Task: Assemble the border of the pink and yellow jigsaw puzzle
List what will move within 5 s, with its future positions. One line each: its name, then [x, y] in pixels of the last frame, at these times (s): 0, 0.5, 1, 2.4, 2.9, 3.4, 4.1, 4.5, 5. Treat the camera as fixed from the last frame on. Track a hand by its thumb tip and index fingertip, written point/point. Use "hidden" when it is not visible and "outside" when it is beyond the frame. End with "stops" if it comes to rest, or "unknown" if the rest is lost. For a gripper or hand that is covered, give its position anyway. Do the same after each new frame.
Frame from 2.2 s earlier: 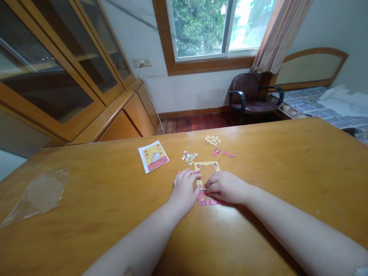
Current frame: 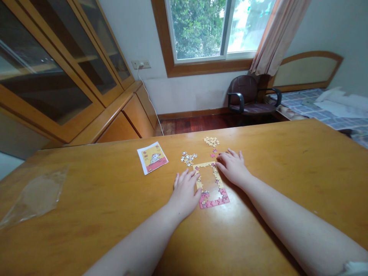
pink puzzle piece: hidden [219, 159] [219, 160] [225, 167] [224, 167] [224, 167] [226, 170] [225, 174] [209, 189]
right hand: [217, 163]/[217, 160] [221, 159]/[219, 159] [220, 160]/[220, 161] [228, 166]/[227, 168] [224, 169]/[230, 173] [226, 168]/[224, 169] [227, 170]/[228, 172] [226, 176]/[227, 175] [213, 190]/[213, 189]

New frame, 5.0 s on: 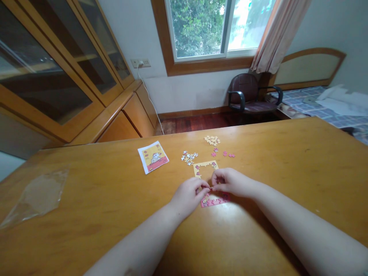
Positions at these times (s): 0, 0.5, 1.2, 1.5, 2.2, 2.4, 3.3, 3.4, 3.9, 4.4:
pink puzzle piece: [210, 189] [208, 185] [207, 181] [207, 182] [210, 191] [210, 191] [210, 192] [210, 192] [210, 192] hidden
left hand: [208, 190]/[210, 191] [204, 186]/[204, 189] [203, 182]/[203, 186] [203, 183]/[203, 186] [203, 193]/[208, 191] [203, 193]/[209, 193] [204, 196]/[212, 195] [204, 196]/[212, 195] [204, 196]/[211, 196] [201, 193]/[210, 192]
right hand: [214, 189]/[214, 188] [211, 185]/[211, 185] [211, 186]/[210, 181] [211, 184]/[212, 182] [217, 192]/[214, 190] [217, 192]/[214, 191] [217, 192]/[214, 190] [217, 192]/[214, 190] [219, 191]/[216, 193] [218, 163]/[216, 154]

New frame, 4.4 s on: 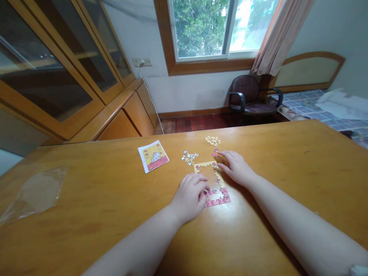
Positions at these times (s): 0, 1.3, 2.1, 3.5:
pink puzzle piece with white pattern: [216, 150] [220, 159] [225, 165] [210, 188]
right hand: [218, 164]/[216, 154] [224, 159]/[219, 160] [228, 163]/[225, 164] [214, 188]/[212, 185]

